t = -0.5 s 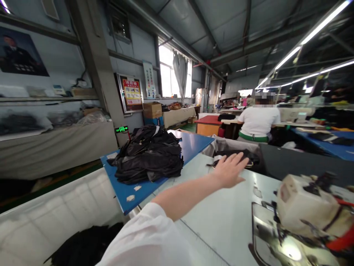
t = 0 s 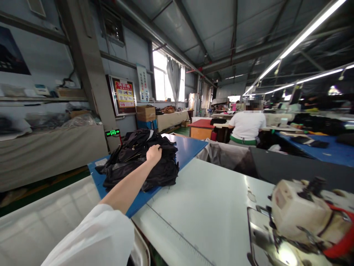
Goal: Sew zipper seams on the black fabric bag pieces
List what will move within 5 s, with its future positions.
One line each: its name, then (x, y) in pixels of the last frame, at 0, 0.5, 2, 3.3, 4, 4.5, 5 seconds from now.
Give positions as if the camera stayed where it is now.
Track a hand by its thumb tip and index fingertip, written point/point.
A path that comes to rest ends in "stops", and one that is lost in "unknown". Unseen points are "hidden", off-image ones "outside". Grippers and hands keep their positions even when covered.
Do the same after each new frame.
black zippered fabric bag: (160, 150) (176, 180) outside (188, 244) outside outside outside
left hand: (161, 148)/(162, 148) (167, 153)/(171, 157) (204, 248)/(211, 248) outside outside outside/(229, 246) outside

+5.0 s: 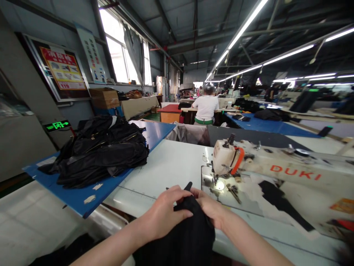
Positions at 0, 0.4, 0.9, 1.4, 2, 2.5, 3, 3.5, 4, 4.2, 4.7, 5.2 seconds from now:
black zippered fabric bag: (185, 235) (190, 230) (196, 230) (191, 228) (172, 165) (185, 180) (189, 179) (191, 179) (192, 178) (192, 177) (192, 175) (190, 175)
left hand: (189, 213)/(195, 201) (187, 206)/(189, 199) (189, 203)/(191, 196) (180, 209)/(186, 198) (172, 169)/(183, 169) (199, 198)/(203, 195) (206, 199)/(206, 199) (209, 199)/(207, 199) (209, 195)/(214, 193) (206, 193)/(213, 189) (209, 193)/(211, 192) (208, 192)/(210, 191)

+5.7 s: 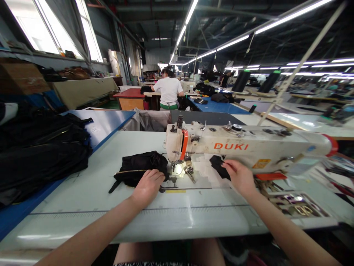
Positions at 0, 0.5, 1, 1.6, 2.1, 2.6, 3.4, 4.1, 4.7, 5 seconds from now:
small black fabric strip: hidden hidden (218, 170) (190, 196) (176, 189) (171, 185) (174, 184) stops
small black fabric strip: hidden (215, 163) (202, 165) stops
left hand: (161, 180)/(166, 179) (161, 180)/(166, 179) (161, 180)/(166, 179) (161, 181)/(165, 179) (161, 180)/(165, 177) (161, 179)/(164, 175) (168, 184)/(171, 179) (170, 186)/(172, 182) stops
right hand: (223, 165)/(224, 163) (220, 163)/(222, 163) (220, 157)/(220, 162) (191, 177)/(188, 176) (184, 178)/(183, 173) (173, 201)/(171, 188) (179, 186)/(174, 186) (179, 187)/(176, 186) (180, 188)/(177, 187) (180, 185)/(176, 186)

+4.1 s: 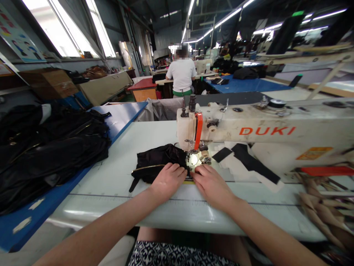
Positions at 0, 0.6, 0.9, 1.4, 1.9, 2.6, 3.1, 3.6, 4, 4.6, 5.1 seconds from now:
black zippered fabric bag: (159, 163) (160, 162) (160, 163) (159, 162) (160, 160) (161, 156) (161, 154) stops
small black fabric strip: (189, 176) (189, 176) (189, 176) (187, 177) (186, 176) (189, 165) (189, 162) (189, 162) hidden hidden hidden
left hand: (184, 177)/(186, 173) (184, 177)/(188, 173) (184, 178)/(187, 174) (178, 180)/(185, 177) (180, 176)/(181, 176) (185, 168)/(184, 169) (186, 166)/(185, 166) (186, 166)/(185, 166) (185, 164)/(184, 165) stops
right hand: (195, 179)/(191, 178) (195, 180)/(192, 178) (195, 177)/(191, 178) (191, 178)/(190, 179) (192, 178)/(190, 178) (194, 168)/(191, 169) (194, 166)/(191, 166) (194, 167)/(194, 170) (195, 166)/(192, 167) stops

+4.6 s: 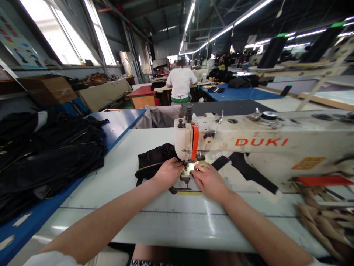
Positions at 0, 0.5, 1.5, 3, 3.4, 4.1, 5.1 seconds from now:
black zippered fabric bag: (158, 161) (157, 161) (120, 259) (132, 211) (135, 213) (134, 214) (146, 198)
left hand: (182, 169)/(181, 172) (181, 171)/(180, 173) outside/(105, 235) (167, 186)/(167, 186) (163, 187)/(166, 173) (163, 193)/(163, 187) (174, 184)/(175, 178)
right hand: (194, 175)/(191, 176) (194, 175)/(190, 176) (153, 198)/(155, 191) (167, 190)/(166, 194) (169, 190)/(169, 197) (169, 192)/(170, 199) (217, 173)/(214, 174)

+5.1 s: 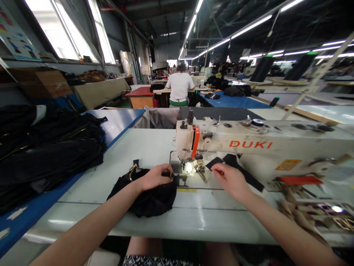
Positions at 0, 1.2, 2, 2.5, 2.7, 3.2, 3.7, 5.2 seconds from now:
black zippered fabric bag: (147, 194) (142, 193) (155, 193) (155, 192) (155, 191) (156, 192) (156, 191) (155, 181)
small black fabric strip: (214, 163) (180, 182) (187, 186) (186, 185) (187, 184) (187, 185) (185, 180) (183, 173)
left hand: (173, 181)/(174, 176) (168, 179)/(167, 173) (176, 177)/(178, 173) (178, 178)/(180, 175) (179, 177)/(180, 175) (179, 177)/(180, 174) (179, 177)/(181, 174) (176, 177)/(181, 174)
right hand: (212, 173)/(209, 173) (184, 184)/(182, 184) (189, 190)/(185, 187) (191, 191)/(186, 187) (191, 191)/(187, 188) (192, 191)/(187, 189) (191, 186)/(185, 185) (188, 179)/(183, 177)

